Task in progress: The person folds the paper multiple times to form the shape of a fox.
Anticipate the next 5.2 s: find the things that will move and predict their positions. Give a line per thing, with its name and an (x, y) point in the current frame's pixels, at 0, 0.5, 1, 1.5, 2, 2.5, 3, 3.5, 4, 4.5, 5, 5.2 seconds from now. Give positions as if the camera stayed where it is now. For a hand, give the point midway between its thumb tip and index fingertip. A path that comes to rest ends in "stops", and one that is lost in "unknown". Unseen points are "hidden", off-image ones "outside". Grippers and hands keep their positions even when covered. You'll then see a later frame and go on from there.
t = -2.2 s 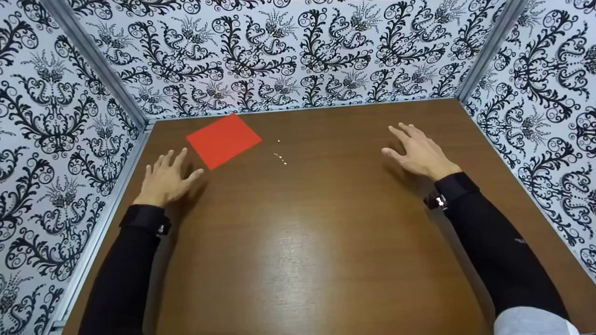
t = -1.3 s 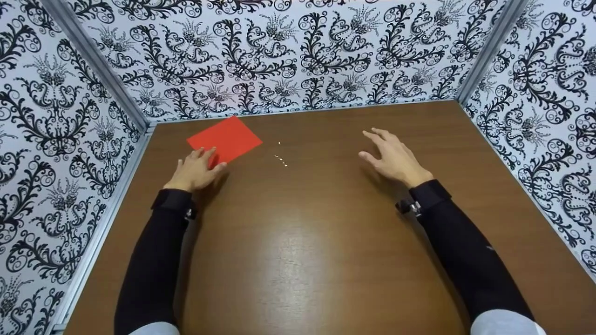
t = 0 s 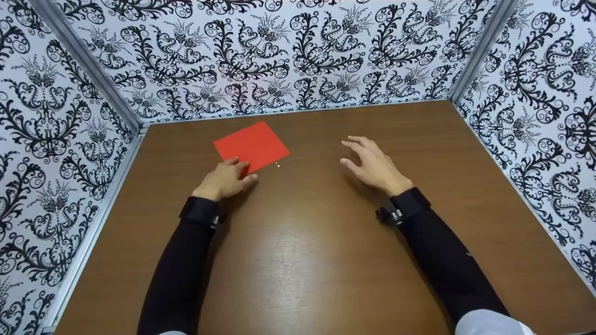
red square origami paper: (251, 147) (271, 153) (288, 159) (301, 170) (302, 174) (302, 184) (302, 188) (298, 182) stops
left hand: (254, 171) (272, 177) (291, 186) (307, 200) (310, 203) (296, 192) (295, 196) (290, 189) (290, 187) (291, 187) (288, 184) (282, 176)
right hand: (344, 153) (334, 159) (327, 167) (324, 178) (325, 186) (324, 192) (321, 193) (318, 192) (315, 200) stops

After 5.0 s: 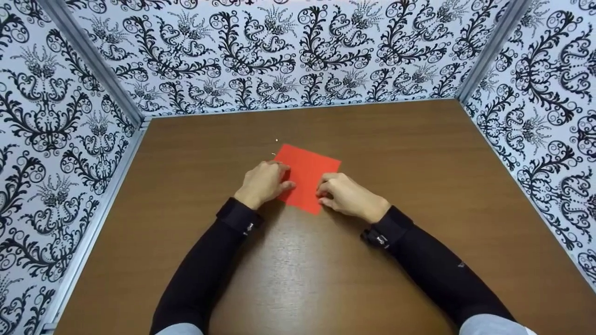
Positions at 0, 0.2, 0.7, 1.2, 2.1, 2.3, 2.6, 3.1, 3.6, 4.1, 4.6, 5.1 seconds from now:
left hand: (293, 182) (287, 174) (288, 159) (294, 154) (293, 151) (291, 150) (288, 146) (288, 138) (291, 144) (298, 148) (302, 163) (305, 176)

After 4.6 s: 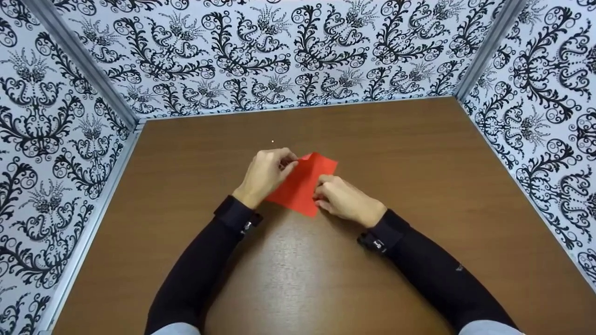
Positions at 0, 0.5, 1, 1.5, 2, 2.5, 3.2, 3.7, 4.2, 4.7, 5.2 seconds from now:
left hand: (298, 165) (301, 178) (302, 186) (304, 194) (304, 201) (307, 205) (308, 212) (311, 212) stops

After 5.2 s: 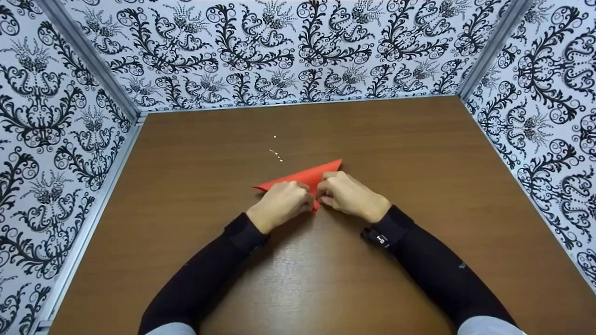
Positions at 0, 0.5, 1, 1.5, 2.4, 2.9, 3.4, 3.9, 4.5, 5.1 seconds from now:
right hand: (323, 203) (323, 203) (322, 203) (321, 204) (321, 205) (321, 188) (309, 178) (305, 178) (307, 181) (311, 180)

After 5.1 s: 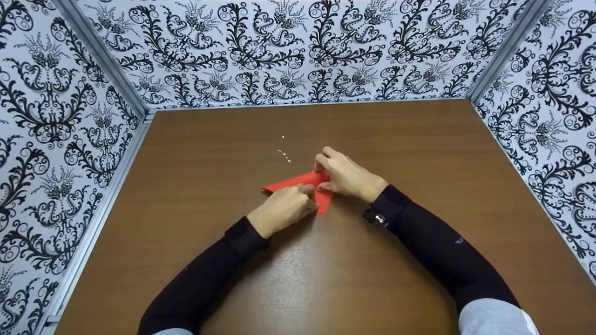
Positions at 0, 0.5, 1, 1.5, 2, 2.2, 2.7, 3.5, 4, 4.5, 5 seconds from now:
right hand: (319, 181) (312, 180) (309, 178) (308, 173) (309, 173) (309, 173) (313, 172) (321, 171) (333, 167) (338, 164) (338, 164)

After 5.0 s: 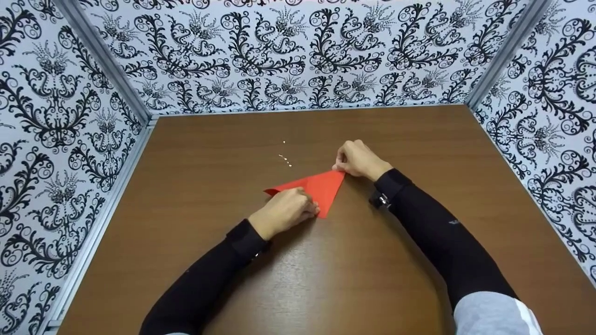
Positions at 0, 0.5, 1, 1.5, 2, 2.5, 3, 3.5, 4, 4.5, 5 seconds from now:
left hand: (315, 215) (316, 216) (317, 217) (316, 216) (316, 215) (314, 217) (316, 218) (316, 218) (313, 210) (309, 189) (305, 188)
right hand: (339, 169) (341, 168) (351, 165) (356, 162) (341, 166) (326, 188) (326, 199) stops

